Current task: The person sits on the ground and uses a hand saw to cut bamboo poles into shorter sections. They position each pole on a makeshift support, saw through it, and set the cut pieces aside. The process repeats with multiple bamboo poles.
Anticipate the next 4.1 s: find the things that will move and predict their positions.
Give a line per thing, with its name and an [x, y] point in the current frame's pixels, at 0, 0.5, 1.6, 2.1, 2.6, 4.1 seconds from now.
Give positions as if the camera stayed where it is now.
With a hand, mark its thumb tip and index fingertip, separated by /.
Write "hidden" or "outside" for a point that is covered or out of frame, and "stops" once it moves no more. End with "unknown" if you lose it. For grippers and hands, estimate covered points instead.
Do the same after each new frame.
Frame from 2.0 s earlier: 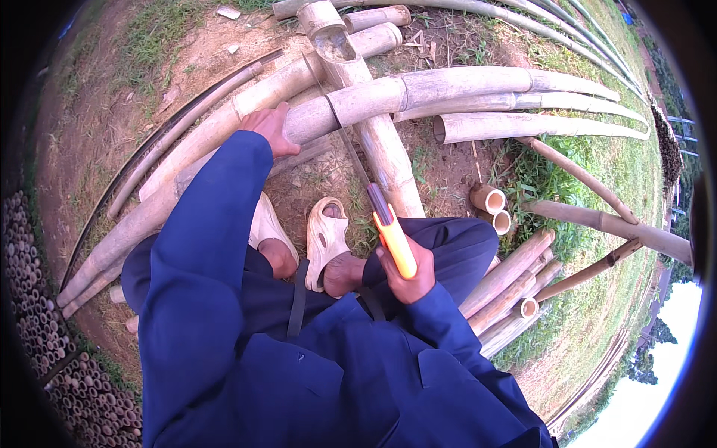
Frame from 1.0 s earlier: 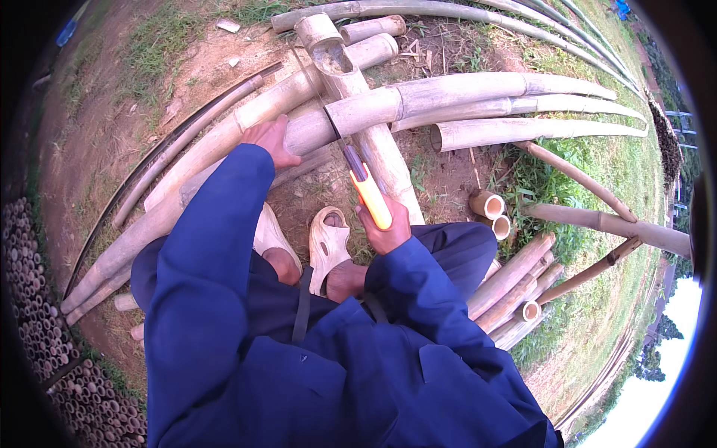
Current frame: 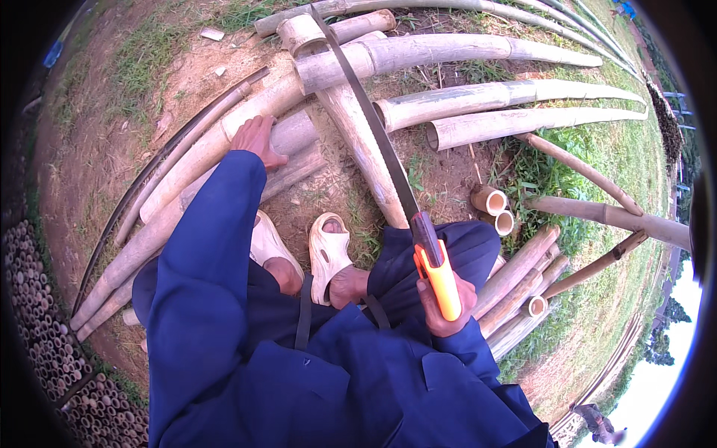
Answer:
hand saw with orange handle: [401, 185] [519, 213] [489, 240] [496, 235] [510, 237] [510, 237]
long thick bamboo pole: [448, 48] [448, 48] [448, 48] [448, 48] [497, 64] [479, 60]
thick bamboo section: [170, 218] [255, 183] stops
left hand: [284, 160]/[272, 121] [243, 136]/[228, 103] [250, 147]/[253, 105] [232, 129]/[224, 108] [257, 142]/[258, 116] [343, 103]/[329, 67]
right hand: [420, 282]/[424, 269] [493, 286]/[500, 275] [450, 271]/[458, 263] [465, 259]/[470, 249] [453, 230]/[465, 215] [457, 234]/[470, 222]

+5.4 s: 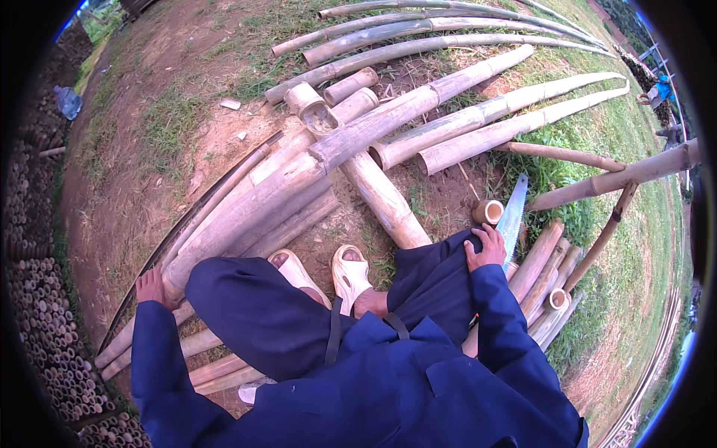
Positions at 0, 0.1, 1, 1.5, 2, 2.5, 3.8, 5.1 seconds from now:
long thick bamboo pole: [409, 106] [409, 106] [441, 101] [436, 103] [425, 111] [331, 125] [300, 132] [223, 181]
thick bamboo section: [230, 220] [231, 253] stops
left hand: [173, 303]/[158, 266] [166, 295]/[153, 255] [317, 197]/[301, 183] [316, 206]/[306, 185] [316, 210]/[299, 185] [198, 265]/[185, 235] [183, 219]/[172, 197] [227, 204]/[219, 177]

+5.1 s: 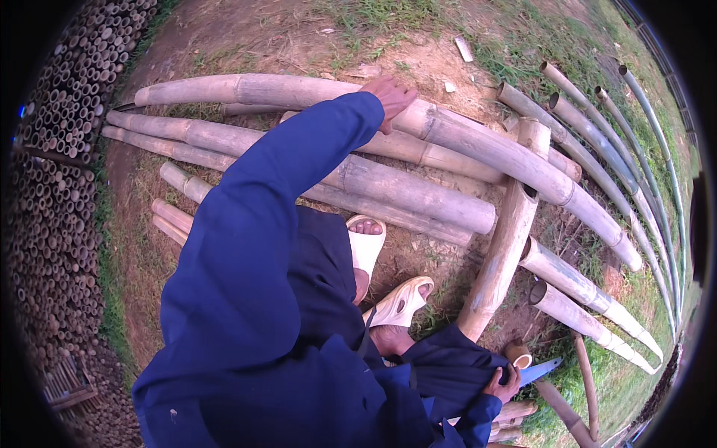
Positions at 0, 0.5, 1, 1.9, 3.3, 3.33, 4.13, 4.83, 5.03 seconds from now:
thin split bamboo strip: [382, 102] [382, 102] [318, 84] [360, 50] [347, 142] [346, 140] [372, 118] [409, 114] [486, 144]
left hand: [379, 128]/[398, 98] [377, 99]/[369, 90] [378, 106]/[374, 95] [450, 74]/[446, 63] [343, 140]/[340, 119] [345, 138]/[341, 117] [362, 126]/[352, 103] [362, 119]/[361, 88] [398, 131]/[405, 93]
right hand: [500, 367]/[510, 363] [496, 371]/[507, 366] [498, 373]/[507, 369] [502, 359]/[516, 353] [568, 225]/[561, 210] [570, 223]/[563, 208] [555, 181]/[557, 171] [548, 169]/[546, 163] [536, 165]/[535, 161]

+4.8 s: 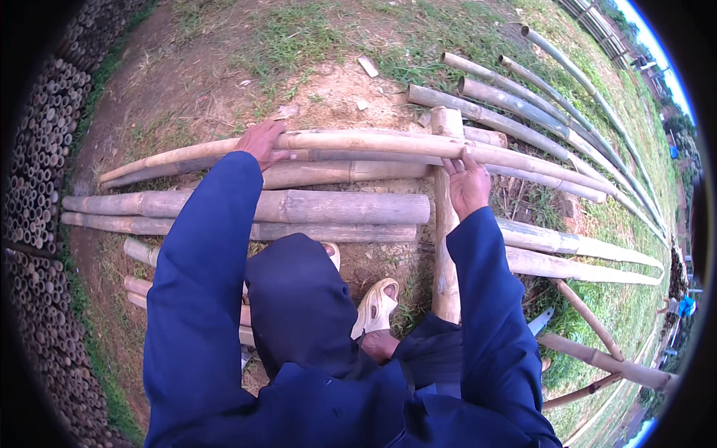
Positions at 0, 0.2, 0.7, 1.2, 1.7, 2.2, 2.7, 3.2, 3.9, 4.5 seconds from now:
long thick bamboo pole: [336, 155] [336, 155] [336, 155] [336, 155] [371, 155] [356, 155] [270, 170] [302, 161] [376, 146] [435, 148]
thin split bamboo strip: [330, 140] [393, 147] [413, 145] [394, 147] [374, 148] [356, 145] [265, 157] [301, 145] [373, 130] [386, 129]
left hand: [294, 156]/[288, 128] [328, 158]/[326, 122] [367, 155]/[371, 132] [367, 168]/[370, 125] [362, 171]/[367, 124] [342, 163]/[348, 138] [231, 174]/[240, 142] [221, 171]/[232, 139] [409, 143]/[400, 109] [421, 165]/[411, 141]
right hand: [470, 149]/[468, 144] [460, 149]/[459, 147] [457, 154]/[451, 159] [449, 176]/[450, 128] [435, 169]/[431, 134] [429, 166]/[421, 134] [306, 172]/[307, 143] [342, 167]/[352, 122] [372, 152]/[384, 130] [556, 171]/[574, 167]

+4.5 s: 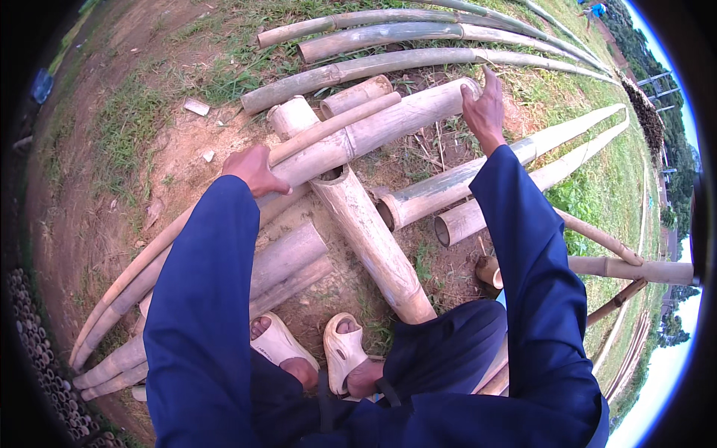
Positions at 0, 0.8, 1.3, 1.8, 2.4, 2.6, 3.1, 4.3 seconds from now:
hand saw with orange handle: [502, 298] [502, 298] [502, 298] [512, 301] [548, 331] [545, 340] [463, 289] [374, 177]
long thick bamboo pole: [274, 179] [224, 214] [221, 210] [220, 205] [230, 193] [230, 192] [231, 189] [228, 195]
thin split bamboo strip: [230, 179] [198, 210] [198, 205] [197, 197] [200, 196] [200, 196] [198, 194] [195, 203]
left hand: [288, 190]/[267, 167] [226, 230]/[207, 194] [225, 220]/[207, 186] [228, 190]/[212, 179] [241, 206]/[216, 165] [241, 205]/[217, 167] stops
right hand: [464, 86]/[486, 69] [422, 109]/[430, 101] [516, 272]/[520, 260] [473, 349]/[485, 341] [522, 364]/[527, 359] [525, 383]/[528, 375] [459, 352]/[463, 341] [397, 259]/[403, 249]

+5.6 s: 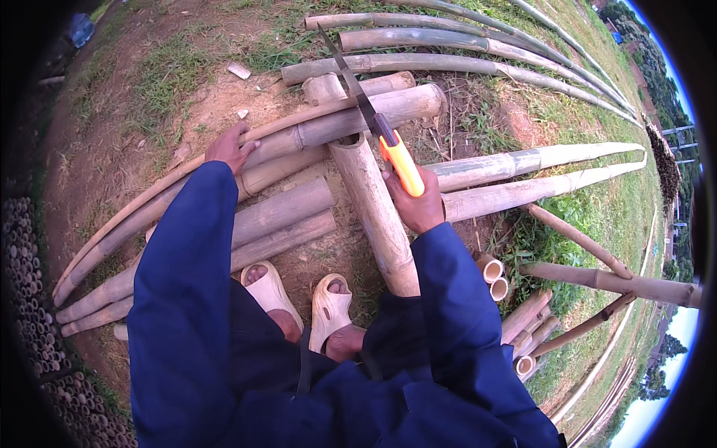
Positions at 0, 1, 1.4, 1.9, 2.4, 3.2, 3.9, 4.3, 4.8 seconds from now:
hand saw with orange handle: [367, 110] [370, 113] [384, 158] [387, 168] [391, 181] [369, 139] [397, 208] [366, 111] [396, 205]
long thick bamboo pole: [249, 153] [233, 160] [232, 164] [230, 165] stops
thin split bamboo strip: [211, 153] [208, 139] stops
left hand: [257, 146]/[247, 129] [282, 160]/[276, 120] [281, 163]/[274, 124] stops
right hand: [384, 174]/[390, 178] [383, 187]/[386, 183] [395, 231]/[399, 220] [398, 239]/[401, 231] [400, 253]/[402, 239] [387, 222]/[390, 211] [410, 285]/[411, 266] [374, 186]/[387, 171] [408, 285]/[413, 267]

